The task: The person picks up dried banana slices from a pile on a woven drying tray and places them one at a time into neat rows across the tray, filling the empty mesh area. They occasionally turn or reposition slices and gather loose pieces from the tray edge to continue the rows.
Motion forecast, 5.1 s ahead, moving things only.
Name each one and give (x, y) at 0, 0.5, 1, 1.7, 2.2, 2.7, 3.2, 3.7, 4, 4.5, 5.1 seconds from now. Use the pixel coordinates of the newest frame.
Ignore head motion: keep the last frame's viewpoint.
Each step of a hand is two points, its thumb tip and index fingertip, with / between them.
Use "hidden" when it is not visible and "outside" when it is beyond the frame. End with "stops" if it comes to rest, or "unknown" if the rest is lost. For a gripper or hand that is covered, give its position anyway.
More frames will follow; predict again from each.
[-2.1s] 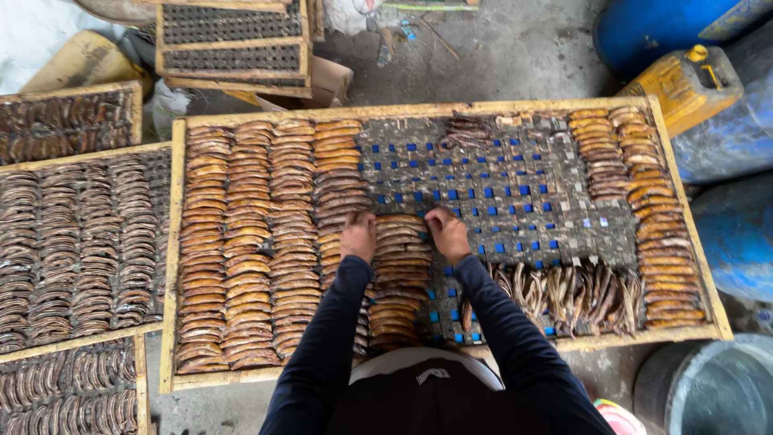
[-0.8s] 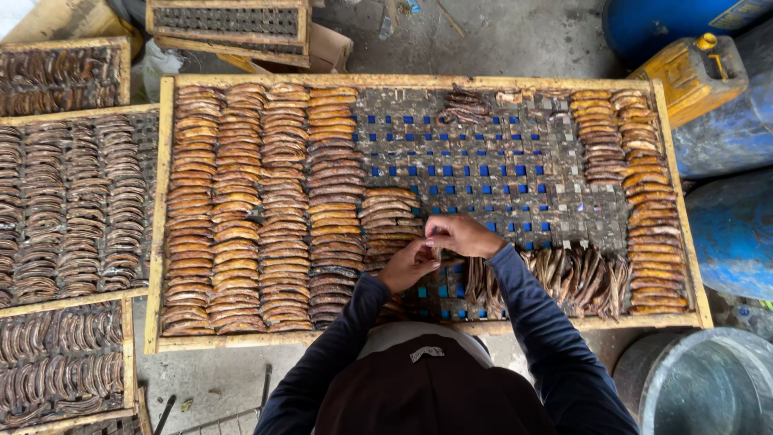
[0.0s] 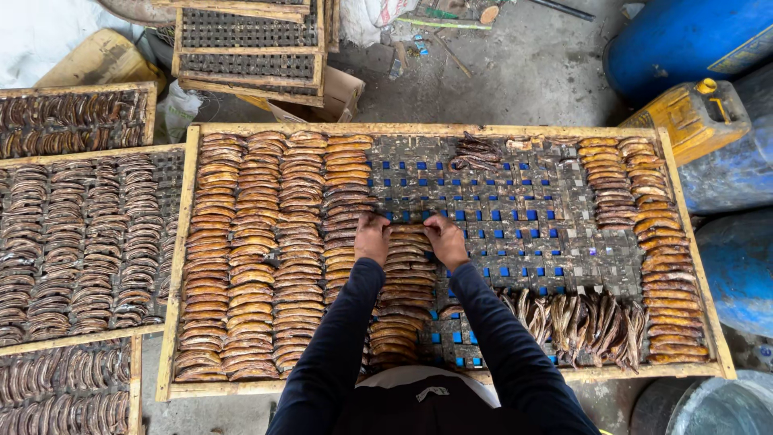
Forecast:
dark dried banana slice: hidden hidden (453, 302) (445, 280) (404, 220) (409, 223) (409, 223) (409, 223) (409, 223) (409, 223) hidden
pinkish dried banana slice: hidden hidden hidden hidden hidden hidden hidden (491, 298) (468, 273) (404, 218) (408, 216)
left hand: (393, 222)/(390, 216) (364, 249)/(362, 245) (446, 316)/(444, 292) (437, 282)/(431, 275) (387, 218)/(384, 213) (375, 236)/(375, 230) (436, 304)/(435, 299) (453, 295)/(454, 284) (443, 276)/(448, 269) (377, 208)/(372, 205) (371, 219)/(370, 215)
right hand: (419, 222)/(422, 214) (466, 256)/(465, 247) (453, 305)/(453, 298) (446, 288)/(446, 281) (414, 212)/(412, 207) (477, 277)/(475, 266) (461, 304)/(472, 284) (484, 283)/(479, 279) (467, 260)/(466, 254) (411, 213)/(414, 209) (457, 237)/(455, 229)

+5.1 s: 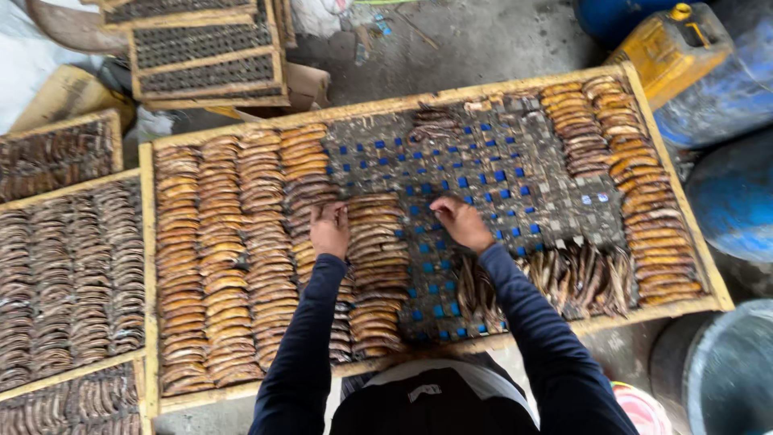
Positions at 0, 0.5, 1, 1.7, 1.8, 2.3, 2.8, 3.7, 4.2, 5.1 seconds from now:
tan dried banana slice: hidden (458, 272) (420, 237) (372, 192) (370, 191) (370, 191) (370, 191) hidden hidden hidden
curved dried banana slice: hidden hidden hidden hidden hidden hidden (463, 274) (346, 190) (364, 184) (361, 184)
pale dried banana slice: hidden hidden hidden hidden hidden hidden hidden (313, 210) (344, 184) (360, 179)
left hand: (344, 207)/(343, 203) (427, 277)/(426, 271) (411, 253)/(411, 242) (347, 196)/(348, 189) (344, 200)/(345, 193) (414, 284)/(414, 277) (458, 294)/(453, 274) (318, 219)/(318, 221) (345, 184)/(344, 186) (342, 178)/(345, 173)
right hand: (434, 212)/(431, 204) (456, 262)/(448, 255) (427, 217)/(426, 209) (398, 188)/(394, 184) (410, 190)/(406, 185) (460, 272)/(472, 253) (466, 278)/(469, 264) (362, 189)/(364, 180) (381, 183)/(374, 178) (379, 172)/(369, 168)

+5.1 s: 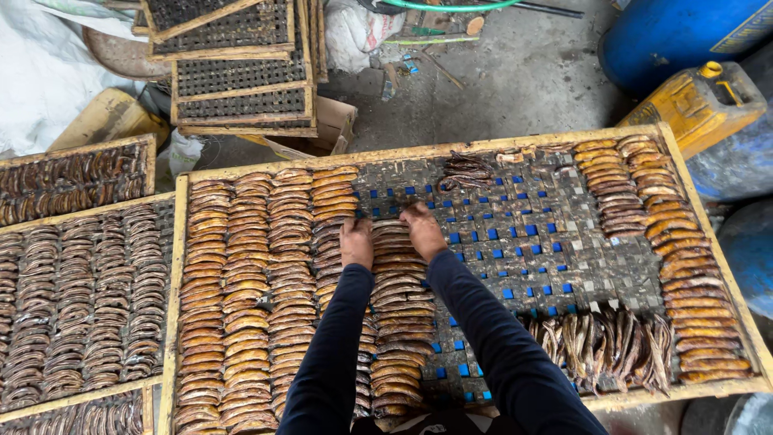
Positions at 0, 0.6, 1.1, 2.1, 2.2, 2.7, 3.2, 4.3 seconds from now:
light tan dried banana slice: hidden hidden (486, 326) (429, 292) (417, 278) (385, 217) stops
left hand: (367, 218)/(371, 213) (438, 328)/(437, 322) (473, 340)/(468, 325) (421, 281)/(421, 272) (407, 270)/(406, 261) (375, 214)/(374, 210) (362, 231)/(361, 224) (447, 329)/(445, 300)
right hand: (405, 214)/(395, 210) (499, 322)/(494, 300) (486, 323)/(487, 306) (445, 278)/(440, 269) (432, 264)/(428, 256) (401, 205)/(399, 196) (440, 227)/(439, 221) (458, 315)/(457, 305)

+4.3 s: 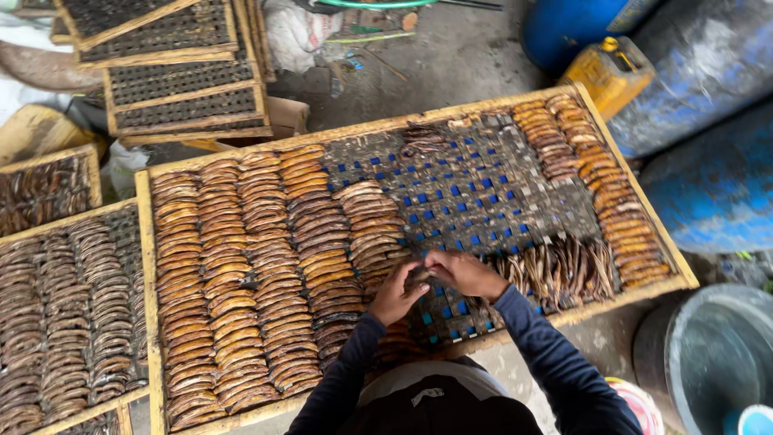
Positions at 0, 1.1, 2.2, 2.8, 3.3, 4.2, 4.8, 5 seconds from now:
brown dried banana slice: (419, 275) (357, 183) (352, 182) (352, 182) hidden hidden hidden hidden
thin dried banana slice: hidden hidden (430, 254) (348, 177) (352, 177) (352, 177) hidden hidden
reddish dried banana slice: hidden hidden hidden hidden hidden (414, 235) (349, 170) (347, 172)
left hand: (426, 286)/(420, 261) (332, 196)/(332, 181) (418, 251)/(427, 246) (331, 186)/(330, 183) (324, 210)/(326, 202) (417, 256)/(411, 236) (342, 182)/(336, 172) (339, 183)/(334, 175)
right hand: (433, 273)/(431, 264) (379, 178)/(373, 172) (443, 259)/(439, 251) (353, 174)/(351, 171) (429, 209)/(425, 206) (430, 241)/(420, 229) (357, 171)/(352, 165) (360, 177)/(357, 172)

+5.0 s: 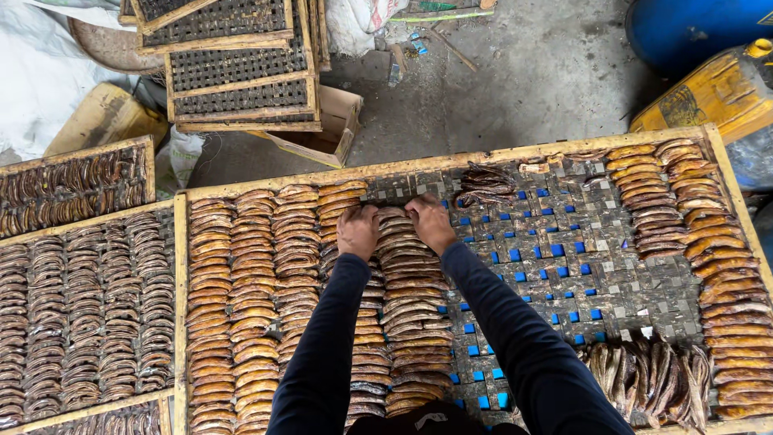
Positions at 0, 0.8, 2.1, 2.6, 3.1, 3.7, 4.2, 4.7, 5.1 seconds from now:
thin dark dried banana slice: hidden hidden (485, 344) (422, 260) (388, 202) stops
small bunch of dried banana slices: hidden hidden hidden hidden hidden hidden (526, 373) (532, 350) (494, 332)
left hand: (382, 212)/(378, 203) (387, 209)/(377, 184) (458, 359)/(461, 343) (407, 254)/(407, 243) (365, 196)/(361, 191) (357, 252)/(361, 245) (441, 344)/(443, 335) (447, 355)/(450, 346) (500, 352)/(505, 319)
right hand: (407, 206)/(403, 201) (401, 201)/(400, 193) (482, 346)/(490, 335) (434, 256)/(429, 246) (397, 187)/(398, 183) (532, 293)/(526, 279) (544, 400)/(521, 343) (539, 379)/(535, 346) (500, 337)/(498, 323)

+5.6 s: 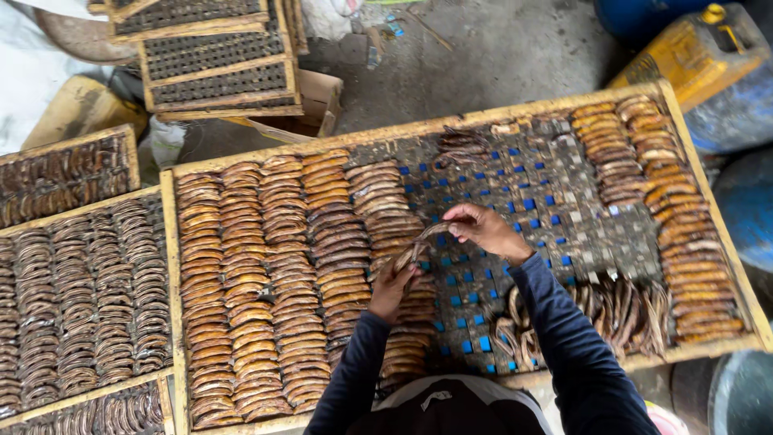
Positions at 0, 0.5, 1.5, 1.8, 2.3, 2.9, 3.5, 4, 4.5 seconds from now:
curved dried banana slice: (435, 230) (359, 168) hidden hidden hidden hidden hidden hidden hidden
small bunch of dried banana slices: (405, 260) (361, 267) (341, 172) (346, 154) (343, 159) (323, 155) (353, 201) (433, 345) (443, 339)
left hand: (412, 264)/(413, 256) (371, 275)/(368, 270) (360, 172)/(352, 168) (358, 157)/(346, 147) (354, 155)/(360, 160) (331, 147)/(338, 152) (361, 205)/(363, 205) (425, 349)/(429, 339) (422, 336)/(417, 325)
right hand: (451, 225)/(445, 217) (361, 156)/(360, 148) (376, 163)/(377, 157) (382, 153)/(381, 149) (378, 146)/(376, 132) (385, 145)/(391, 142) (429, 186)/(424, 180) (446, 352)/(444, 341) (466, 339)/(464, 330)

